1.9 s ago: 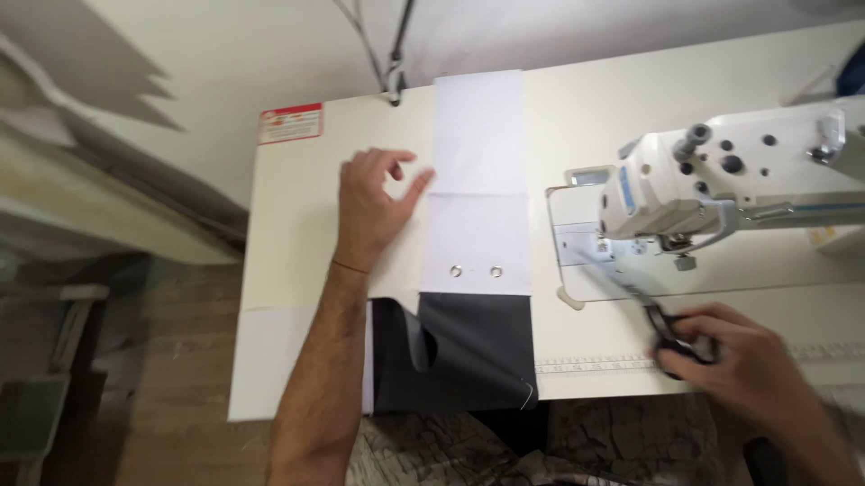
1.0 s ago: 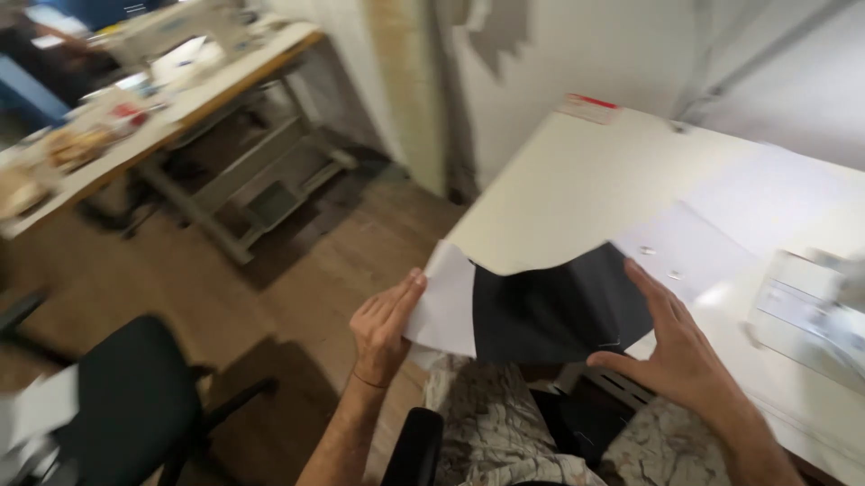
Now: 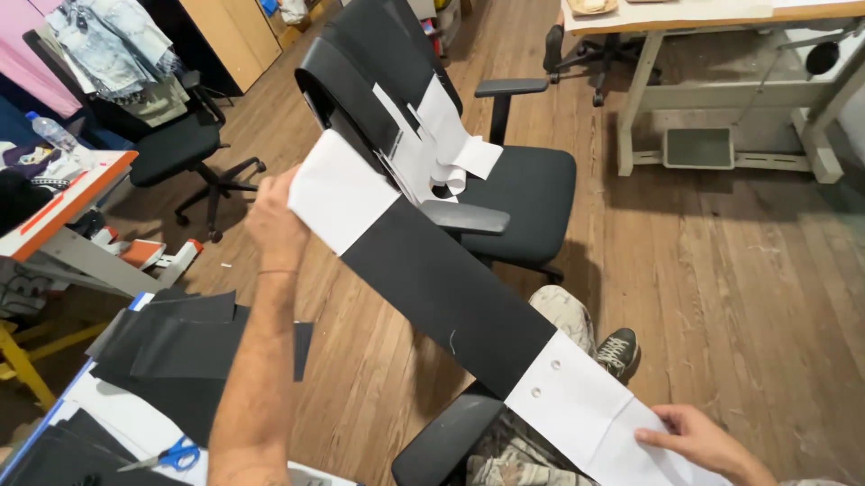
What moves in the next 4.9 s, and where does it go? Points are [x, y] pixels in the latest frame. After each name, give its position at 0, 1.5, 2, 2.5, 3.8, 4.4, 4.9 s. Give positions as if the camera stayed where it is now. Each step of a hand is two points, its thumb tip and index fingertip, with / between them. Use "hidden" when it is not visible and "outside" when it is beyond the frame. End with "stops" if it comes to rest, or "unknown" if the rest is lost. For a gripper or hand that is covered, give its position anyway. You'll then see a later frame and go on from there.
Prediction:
black and white sewn strip with eyelets: [453, 297] [411, 65] [399, 102] stops
white fabric strip: hidden hidden hidden outside [328, 404] [245, 443] [400, 320]
black fabric strip: [210, 348] [210, 348] [210, 348] [210, 348] [210, 348] [313, 329] [385, 315]
left hand: [298, 182]/[303, 165] [358, 15]/outside [172, 178]/[149, 161] outside [247, 426]/[210, 398] [229, 449]/[229, 428] outside/[112, 484]
right hand: [636, 439]/[631, 438] [529, 120]/[544, 110] unknown

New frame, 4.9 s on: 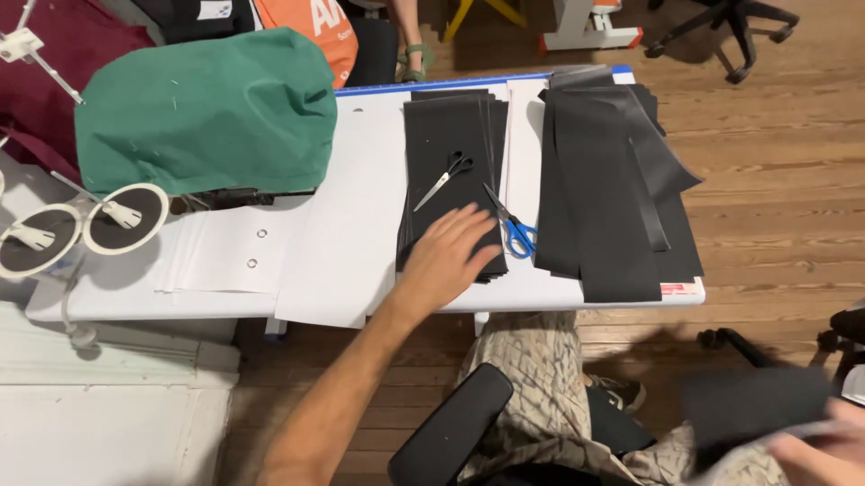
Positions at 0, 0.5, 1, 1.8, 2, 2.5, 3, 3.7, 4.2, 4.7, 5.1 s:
white fabric strip: [770, 446] [598, 323] [610, 286] [645, 292] [673, 318] outside outside outside hidden hidden hidden
black fabric strip: [750, 402] [532, 294] [558, 285] [593, 283] [617, 304] [824, 462] outside hidden hidden outside hidden
white fabric strip: [524, 149] [524, 149] [522, 190] [525, 155] [509, 236] [677, 264] outside outside outside hidden hidden
blue-handled scissors: [511, 227] [475, 241] [479, 252] [479, 252] [479, 252] hidden hidden hidden hidden hidden hidden
left hand: [499, 250]/[495, 224] [490, 243]/[479, 239] [521, 251]/[526, 238] [504, 164]/[504, 144] [517, 210]/[513, 205] [754, 289]/[763, 286] outside unknown
right hand: [741, 447]/[753, 421] [565, 307]/[565, 278] [607, 292]/[603, 271] [651, 262]/[659, 262] [708, 306]/[710, 297] outside outside outside outside unknown

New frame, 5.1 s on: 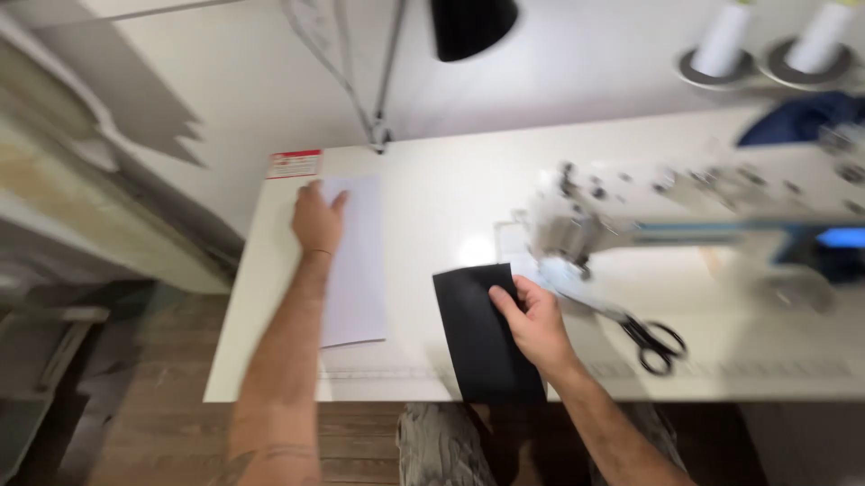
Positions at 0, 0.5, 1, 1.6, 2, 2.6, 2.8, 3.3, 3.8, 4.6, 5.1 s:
large black-handled scissors: [630, 327] [630, 327] [630, 327] [630, 327] [630, 327] [630, 327] [630, 327] [630, 327] [630, 327] [630, 327] [613, 311]
black fabric strip: [487, 337] [451, 291] [453, 294] [446, 219] [431, 344] [433, 349] [433, 355] [433, 367] [465, 269] [386, 285] [338, 295]
white fabric strip: [353, 263] [353, 246] [367, 262] [462, 338] [469, 330] [470, 329] [470, 331] [470, 339] [466, 345] [398, 336] [448, 312]
left hand: [339, 189]/[318, 184] [372, 333]/[367, 282] [383, 344]/[401, 314] [419, 228]/[419, 209] [441, 259]/[438, 223] [437, 256]/[423, 213] [437, 260]/[425, 212] [441, 280]/[421, 242] [444, 297]/[423, 273] [401, 303]/[395, 299] [472, 279]/[465, 285]
right hand: [493, 284]/[490, 285] [454, 217]/[461, 175] [471, 232]/[446, 252] [478, 286]/[480, 260] [487, 283]/[487, 261] [484, 278]/[489, 261] [479, 276]/[489, 260] [484, 278]/[483, 266] [501, 292]/[494, 283] [465, 344]/[467, 345] [577, 303]/[582, 285]

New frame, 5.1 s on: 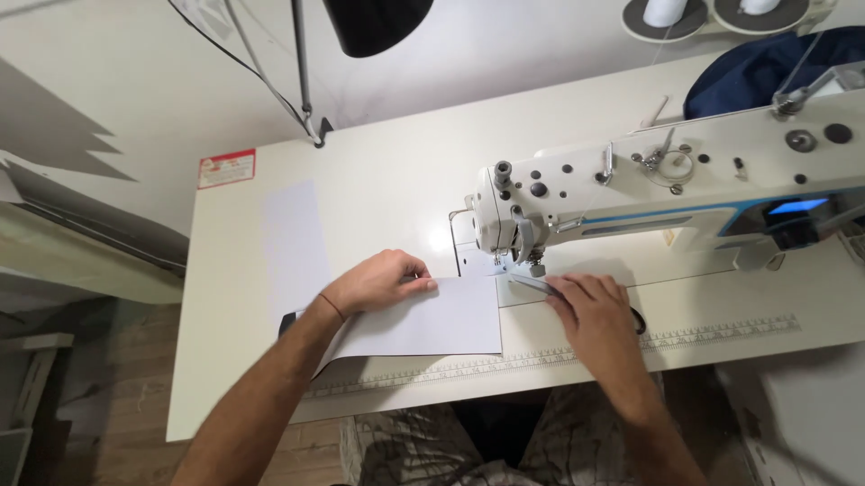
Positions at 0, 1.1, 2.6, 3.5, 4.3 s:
large black-handled scissors: [581, 298] [646, 284] stops
black fabric strip: [289, 324] [361, 348] [301, 310] [300, 301] [298, 275]
white fabric strip: [412, 321] [425, 299] [418, 295] [418, 287] [416, 271]
left hand: [433, 285]/[427, 289] [445, 266]/[437, 276] [446, 263]/[430, 276] [443, 254]/[426, 268] [440, 240]/[416, 253]
right hand: [544, 297]/[547, 276] [504, 319]/[501, 294] [710, 287]/[723, 263] [714, 285]/[744, 263] [726, 275]/[728, 268]

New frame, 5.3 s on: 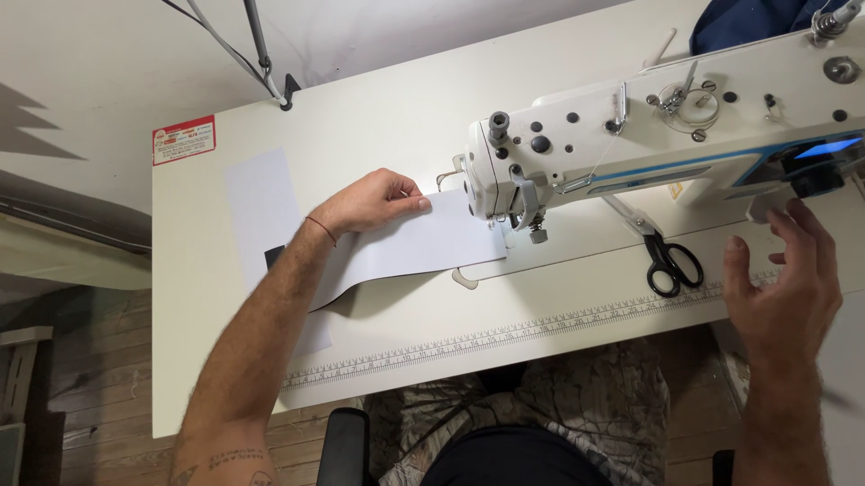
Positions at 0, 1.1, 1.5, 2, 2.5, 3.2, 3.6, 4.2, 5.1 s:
black fabric strip: [274, 257] [272, 243] [270, 242] [266, 245] [268, 245] [264, 249] [265, 254] [266, 266] [262, 314]
white fabric strip: [406, 243] [394, 227] [390, 222] [389, 229] [389, 228] [385, 227] [387, 232] [390, 233] [390, 253]
left hand: [429, 203]/[412, 218] [422, 183]/[406, 198] [419, 180]/[404, 194] [420, 187]/[402, 202] [420, 187]/[402, 198] [416, 188]/[396, 200] [418, 193]/[404, 205] [445, 180]/[432, 181] [436, 176]/[416, 185]
right hand: [740, 240]/[771, 214] [735, 243]/[755, 217] [731, 248]/[742, 225] [723, 257]/[760, 224] [737, 250]/[738, 227] [727, 255]/[751, 222] [707, 259]/[738, 227] [721, 268]/[758, 236] [674, 288]/[691, 270]

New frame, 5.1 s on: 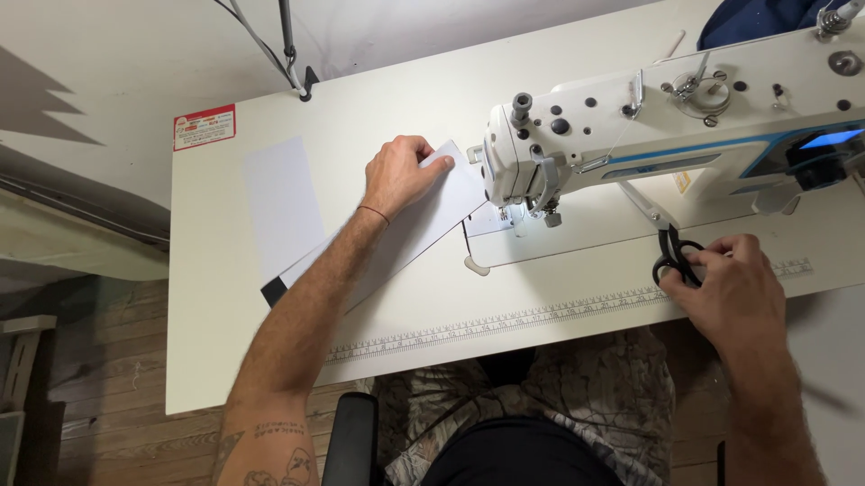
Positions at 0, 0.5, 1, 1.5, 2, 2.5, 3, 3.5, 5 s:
large black-handled scissors: [668, 235] [623, 294] [520, 297] [493, 266] [486, 258] [514, 275] [684, 246] stops
black fabric strip: [274, 290] [338, 389] [348, 404] [363, 417] [368, 413] [369, 409] [362, 416] [400, 415] [417, 335]
white fabric strip: [399, 236] [400, 270] [402, 286] [408, 292] [409, 291] [409, 287] [416, 296] [414, 305] [549, 302]
left hand: [445, 163]/[426, 171] [424, 170]/[409, 184] [410, 181]/[392, 199] [407, 185]/[396, 202] [409, 186]/[396, 204] [410, 191]/[400, 198] [404, 218]/[409, 185] [415, 230]/[398, 195] [385, 354]/[375, 328]
right hand: [673, 276]/[690, 260] [632, 343]/[629, 353] [541, 305]/[535, 350] [505, 267]/[495, 311] [497, 264]/[488, 307] [521, 313]/[532, 332] [697, 269]/[707, 248] [441, 359]/[413, 335] [579, 325]/[582, 334]

